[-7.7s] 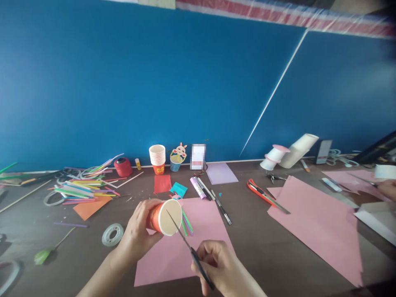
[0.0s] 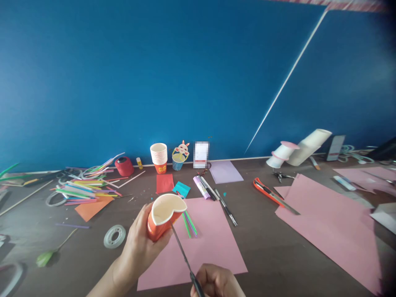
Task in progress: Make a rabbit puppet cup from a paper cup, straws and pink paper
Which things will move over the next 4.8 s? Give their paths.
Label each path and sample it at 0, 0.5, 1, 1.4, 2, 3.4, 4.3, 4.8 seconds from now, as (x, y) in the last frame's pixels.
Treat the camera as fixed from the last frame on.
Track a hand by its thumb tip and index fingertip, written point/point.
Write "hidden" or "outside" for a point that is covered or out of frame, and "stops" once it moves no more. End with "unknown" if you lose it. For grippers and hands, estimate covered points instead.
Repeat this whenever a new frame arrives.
orange paper cup with yellow lettering: (164, 217) (167, 218) (171, 234) (173, 244) (173, 252) (167, 230) (171, 237) (170, 238)
black-handled scissors: hidden (212, 255) (214, 268) (208, 281) (205, 278) (186, 261) (190, 269) (189, 269)
left hand: (167, 225)/(158, 206) (169, 230)/(167, 204) (162, 247)/(169, 218) (166, 252)/(172, 217) (161, 255)/(175, 227) (152, 218)/(163, 212) (163, 233)/(172, 219) (166, 235)/(175, 219)

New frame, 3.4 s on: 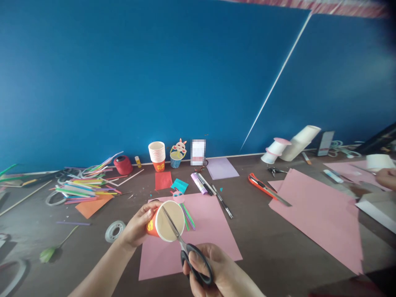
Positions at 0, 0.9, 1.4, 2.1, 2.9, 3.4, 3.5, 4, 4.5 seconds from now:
orange paper cup with yellow lettering: (166, 221) (169, 227) (169, 228) (171, 229) (171, 227) (172, 227) (173, 226) (173, 224) (164, 223)
black-handled scissors: (184, 246) (188, 254) (187, 255) (191, 254) (191, 255) (193, 254) (195, 252) (194, 247) (179, 247)
left hand: (152, 210)/(162, 206) (163, 223)/(171, 211) (165, 225)/(173, 212) (166, 228)/(172, 217) (169, 224)/(174, 217) (172, 224)/(178, 213) (171, 224)/(178, 213) (166, 219)/(175, 209) (150, 205)/(163, 206)
right hand: (192, 247)/(191, 265) (194, 266)/(191, 279) (187, 264)/(190, 274) (198, 264)/(195, 279) (186, 266)/(196, 272) (196, 258)/(197, 271) (200, 253)/(197, 270) (201, 247)/(197, 268) (186, 251)/(185, 273)

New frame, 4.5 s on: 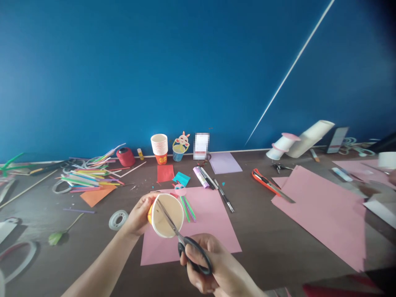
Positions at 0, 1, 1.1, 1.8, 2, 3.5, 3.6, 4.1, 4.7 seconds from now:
orange paper cup with yellow lettering: (165, 214) (168, 222) (168, 221) (173, 224) (174, 225) (168, 221) stops
black-handled scissors: (180, 238) (186, 243) (185, 243) (195, 247) (196, 248) (187, 245) (188, 243) stops
left hand: (151, 197)/(164, 198) (157, 208)/(164, 207) (156, 208)/(163, 206) (162, 228)/(173, 206) (164, 230)/(175, 206) (159, 222)/(171, 209) stops
right hand: (187, 242)/(185, 262) (193, 247)/(190, 267) (192, 248)/(189, 266) (207, 256)/(200, 271) (209, 258)/(202, 274) (188, 252)/(194, 265) (194, 247)/(195, 266) (194, 248)/(194, 267) (198, 241)/(196, 262)

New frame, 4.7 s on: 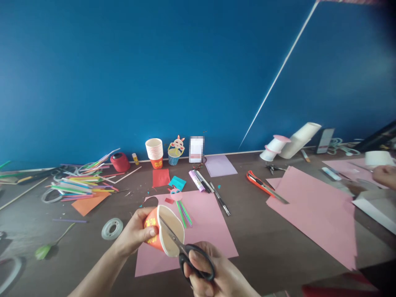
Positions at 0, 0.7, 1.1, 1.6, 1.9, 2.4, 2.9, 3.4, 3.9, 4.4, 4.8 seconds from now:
orange paper cup with yellow lettering: (163, 229) (166, 226) (167, 228) (167, 230) (168, 228) (169, 232) (169, 230) (168, 234) (153, 205) (153, 190) (156, 194)
black-handled scissors: (184, 250) (185, 252) (188, 247) (188, 249) (186, 252) (188, 249) (193, 250) (198, 249) (226, 215) (227, 186) (224, 187)
left hand: (156, 232)/(166, 217) (163, 229)/(171, 214) (164, 230)/(173, 216) (164, 230)/(173, 217) (166, 230)/(170, 225) (166, 235)/(169, 228) (167, 235)/(173, 214) (168, 238)/(174, 218) (143, 205)/(152, 197) (145, 192)/(153, 186) (154, 199)/(156, 188)
right hand: (192, 250)/(191, 272) (180, 261)/(192, 265) (198, 246)/(194, 267) (198, 245)/(192, 266) (182, 262)/(194, 265) (197, 252)/(194, 269) (200, 254)/(199, 267) (202, 257)/(203, 258) (226, 223)/(228, 227) (229, 194)/(236, 193) (224, 187)/(227, 187)

